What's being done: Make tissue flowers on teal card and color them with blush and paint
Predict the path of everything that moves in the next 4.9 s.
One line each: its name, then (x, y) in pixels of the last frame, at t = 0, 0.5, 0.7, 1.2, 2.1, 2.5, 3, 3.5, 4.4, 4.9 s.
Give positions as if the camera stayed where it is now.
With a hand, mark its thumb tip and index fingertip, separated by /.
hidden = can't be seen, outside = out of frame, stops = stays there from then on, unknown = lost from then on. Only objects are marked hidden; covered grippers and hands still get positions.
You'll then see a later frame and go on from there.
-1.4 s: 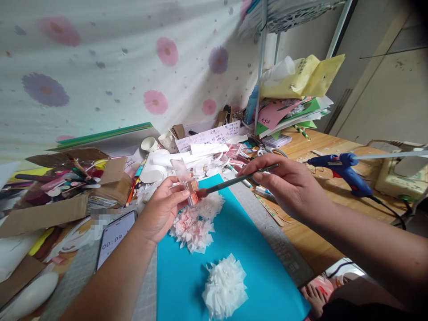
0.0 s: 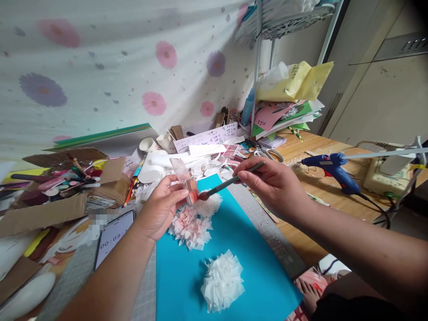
gray-handled makeup brush: (232, 181) (231, 184) (231, 185) (231, 185) (234, 181) (232, 185) (233, 183) (235, 184) (231, 190) (232, 180)
right hand: (237, 175)/(236, 177) (240, 179)/(237, 181) (242, 181)/(237, 182) (241, 181)/(236, 183) (243, 177)/(238, 179) (244, 179)/(239, 179) (245, 179)/(240, 179) (245, 183)/(240, 183) (242, 185)/(237, 186) (241, 173)/(242, 177)

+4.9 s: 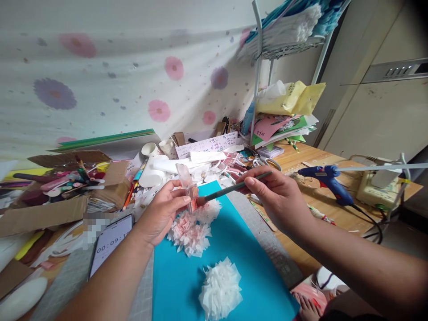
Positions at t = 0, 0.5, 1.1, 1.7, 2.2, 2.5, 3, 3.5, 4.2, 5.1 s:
gray-handled makeup brush: (234, 187) (229, 194) (224, 198) (228, 195) (224, 203) (231, 200) (231, 199) (223, 202) (228, 200) (224, 198)
right hand: (243, 181)/(243, 184) (237, 192)/(235, 192) (232, 197)/(227, 198) (233, 195)/(230, 194) (230, 199)/(226, 200) (236, 196)/(234, 197) (236, 197)/(233, 197) (227, 202)/(224, 204) (233, 204)/(228, 206) (228, 194)/(224, 194)

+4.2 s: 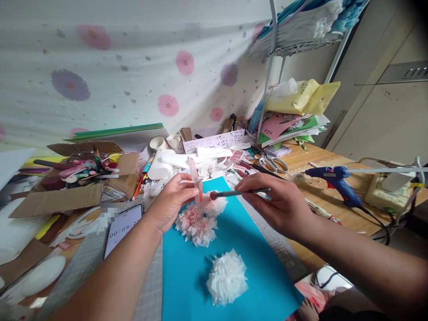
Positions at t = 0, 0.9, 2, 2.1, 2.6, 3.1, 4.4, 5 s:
gray-handled makeup brush: (239, 193) (234, 191) (236, 188) (232, 191) (238, 184) (235, 192) (234, 184) (238, 184)
right hand: (245, 197)/(239, 198) (238, 188)/(235, 188) (239, 189)/(235, 191) (236, 192)/(232, 194) (242, 185)/(237, 185) (243, 189)/(237, 189) (238, 183)/(236, 183) (242, 186)/(237, 185)

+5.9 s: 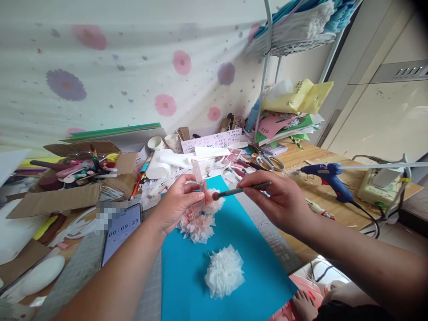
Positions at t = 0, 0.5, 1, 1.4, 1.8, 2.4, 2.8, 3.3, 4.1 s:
gray-handled makeup brush: (241, 190) (248, 193) (250, 189) (247, 191) (246, 191) (242, 191) (241, 186) (246, 184) (233, 202)
right hand: (247, 187)/(243, 187) (254, 190)/(249, 189) (253, 190)/(248, 189) (253, 191)/(248, 190) (252, 191)/(246, 191) (246, 193)/(240, 195) (244, 188)/(240, 190) (247, 185)/(243, 185) (239, 197)/(236, 198)

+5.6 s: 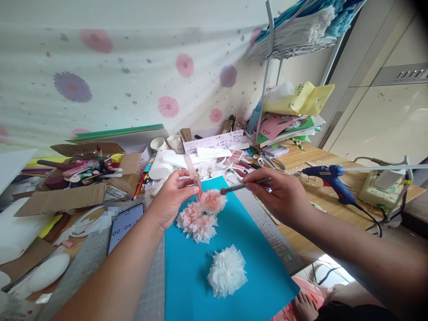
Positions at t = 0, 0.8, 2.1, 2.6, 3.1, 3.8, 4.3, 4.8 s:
small clear blush compact: (197, 185) (188, 183) (194, 185) (193, 184) (193, 183) (200, 189) stops
gray-handled makeup brush: (245, 185) (215, 182) (234, 185) (231, 189) (229, 193) (240, 184) (234, 188) (232, 189)
left hand: (202, 186)/(194, 175) (192, 178)/(185, 171) (195, 179)/(188, 172) (195, 179)/(188, 173) (195, 178)/(188, 173) (205, 189)/(198, 180) (207, 186)/(199, 179) (205, 186)/(198, 178)
right hand: (247, 185)/(245, 185) (221, 176)/(221, 179) (240, 174)/(241, 177) (239, 180)/(237, 182) (233, 189)/(232, 191) (242, 182)/(241, 185) (241, 184)/(237, 184) (240, 182)/(236, 183)

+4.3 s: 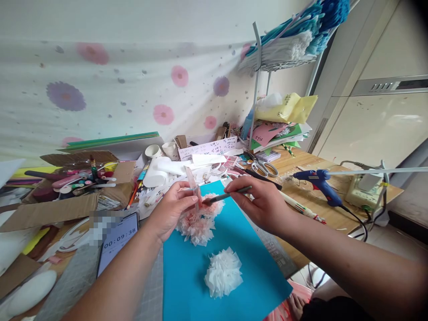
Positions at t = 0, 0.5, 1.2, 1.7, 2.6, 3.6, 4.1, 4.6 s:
small clear blush compact: (197, 195) (196, 195) (192, 191) (193, 193) (200, 195) (203, 193) (192, 191) (186, 197)
gray-handled makeup brush: (227, 195) (226, 196) (222, 198) (229, 197) (245, 184) (243, 188) (240, 191) (217, 202)
left hand: (202, 193)/(194, 186) (200, 193)/(193, 185) (197, 189)/(188, 182) (197, 191)/(188, 183) (203, 193)/(195, 183) (207, 194)/(196, 182) (193, 188)/(187, 178) (189, 193)/(185, 184)
right hand: (234, 190)/(230, 191) (233, 189)/(230, 190) (224, 196)/(221, 198) (231, 195)/(227, 197) (252, 181)/(251, 182) (246, 188)/(243, 190) (243, 191)/(240, 192) (226, 197)/(223, 198)

